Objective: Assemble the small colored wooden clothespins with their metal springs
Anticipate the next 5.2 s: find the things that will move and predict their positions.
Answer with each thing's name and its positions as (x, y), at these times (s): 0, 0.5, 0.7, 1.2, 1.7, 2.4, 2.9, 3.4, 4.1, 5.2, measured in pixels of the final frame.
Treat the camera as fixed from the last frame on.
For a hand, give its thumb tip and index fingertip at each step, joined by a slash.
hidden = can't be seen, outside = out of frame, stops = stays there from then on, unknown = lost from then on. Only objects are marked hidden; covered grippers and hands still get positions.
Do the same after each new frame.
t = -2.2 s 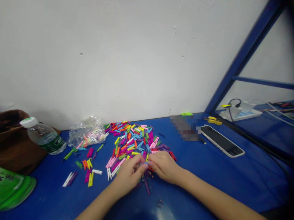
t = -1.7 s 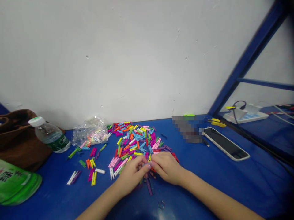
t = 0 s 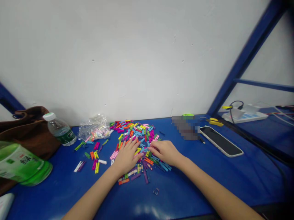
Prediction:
light blue wooden clothespin: (146, 149) (156, 138) hidden hidden hidden hidden hidden hidden hidden hidden
right hand: (149, 149)/(154, 151) (159, 137)/(161, 137) (160, 141)/(159, 134) (156, 164)/(155, 157) (158, 190)/(157, 187) (157, 160)/(159, 157) (159, 165)/(160, 157) (160, 165)/(160, 157) (155, 165)/(151, 163) (150, 180)/(148, 177)

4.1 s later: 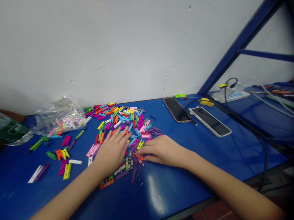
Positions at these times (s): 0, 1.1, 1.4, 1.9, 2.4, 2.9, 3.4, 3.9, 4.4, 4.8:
purple wooden clothespin half: (134, 175) (134, 178) (136, 180) (136, 162) (139, 157) hidden hidden hidden hidden hidden
small metal spring: hidden hidden hidden (159, 183) (159, 183) (159, 183) (158, 182) (157, 177) (150, 170) (150, 172)
left hand: (128, 145)/(132, 135) (129, 145)/(132, 135) (129, 145)/(132, 135) (130, 146)/(133, 135) (137, 158)/(140, 147) (133, 151)/(138, 148) stops
right hand: (145, 159)/(139, 156) (139, 179)/(136, 173) (140, 186)/(141, 177) (144, 165)/(141, 160) (144, 157)/(144, 154) (161, 182)/(153, 176) (161, 183)/(157, 183) (162, 180)/(156, 176) (154, 172)/(148, 168) (155, 172)/(150, 172)

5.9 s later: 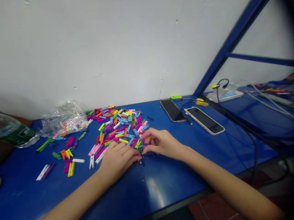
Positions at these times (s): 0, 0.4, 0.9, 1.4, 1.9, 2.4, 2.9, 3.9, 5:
small metal spring: (142, 143) (139, 145) (138, 147) (138, 148) (137, 148) (137, 148) hidden hidden hidden
left hand: (139, 158)/(137, 155) (139, 156)/(136, 154) (137, 153)/(134, 151) (137, 153)/(133, 152) (138, 155)/(136, 152) (135, 152)/(133, 149) (136, 154)/(131, 152) (134, 153)/(132, 148) (134, 152)/(129, 148)
right hand: (143, 152)/(140, 141) (144, 148)/(138, 145) (144, 145)/(140, 147) (144, 150)/(138, 151) (143, 152)/(137, 152) (141, 150)/(140, 147) (139, 153)/(140, 152) (139, 156)/(139, 152) (140, 151)/(138, 151)

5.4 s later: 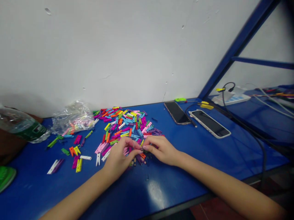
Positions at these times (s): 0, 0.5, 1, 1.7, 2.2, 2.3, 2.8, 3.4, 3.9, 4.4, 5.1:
purple wooden clothespin half: (141, 149) (134, 141) (132, 139) (133, 139) (136, 141) (138, 144) (140, 147) stops
purple wooden clothespin half: hidden hidden hidden hidden (143, 148) (144, 147) (143, 147) (142, 146) (147, 140) (143, 143) (142, 143)
left hand: (140, 151)/(135, 147) (135, 142)/(135, 141) (134, 140)/(134, 140) (135, 141)/(134, 141) (136, 143)/(136, 143) (138, 146)/(139, 146) (139, 149)/(140, 148) (139, 149)/(139, 149) (139, 148)/(140, 146) (140, 150)/(140, 148) (140, 149)/(138, 148)
right hand: (144, 148)/(144, 151) (144, 151)/(143, 149) (146, 159)/(144, 153) (147, 151)/(146, 147) (147, 149)/(148, 147) (147, 148)/(147, 146) (145, 149)/(146, 147) (143, 148)/(144, 148) (148, 143)/(148, 145) (147, 145)/(145, 145) (146, 144)/(144, 144)

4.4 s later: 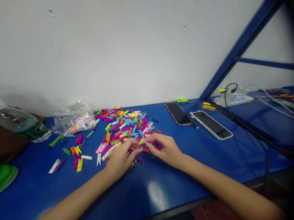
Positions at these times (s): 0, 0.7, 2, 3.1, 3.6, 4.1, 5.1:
purple wooden clothespin half: (144, 143) (143, 144) (142, 144) (142, 147) (142, 147) (141, 146) (142, 149)
right hand: (148, 145)/(146, 145) (147, 145)/(145, 145) (145, 148)/(144, 143) (145, 149)/(143, 146) (145, 150)/(142, 148) (143, 149)/(143, 144) (145, 151)/(145, 150)

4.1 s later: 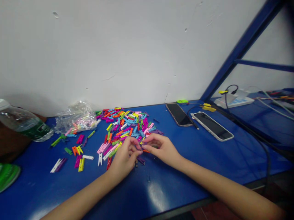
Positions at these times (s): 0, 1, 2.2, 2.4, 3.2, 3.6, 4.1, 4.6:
purple wooden clothespin half: (141, 149) (141, 149) (140, 154) (141, 156) (141, 155) (140, 154) (140, 150) (141, 151)
purple wooden clothespin half: (142, 147) (143, 149) (142, 155) (142, 157) (143, 157) (142, 156) (141, 151) (142, 152)
left hand: (141, 151)/(139, 147) (140, 152)/(137, 145) (138, 147)/(139, 157) (139, 149)/(140, 157) (140, 147)/(138, 161) (140, 147)/(140, 161) (137, 144)/(139, 157) (138, 144)/(138, 158)
right hand: (144, 149)/(144, 144) (146, 151)/(146, 150) (143, 162)/(147, 160) (142, 164)/(148, 163) (142, 162)/(148, 165) (143, 158)/(148, 166) (142, 152)/(147, 164) (142, 151)/(146, 162)

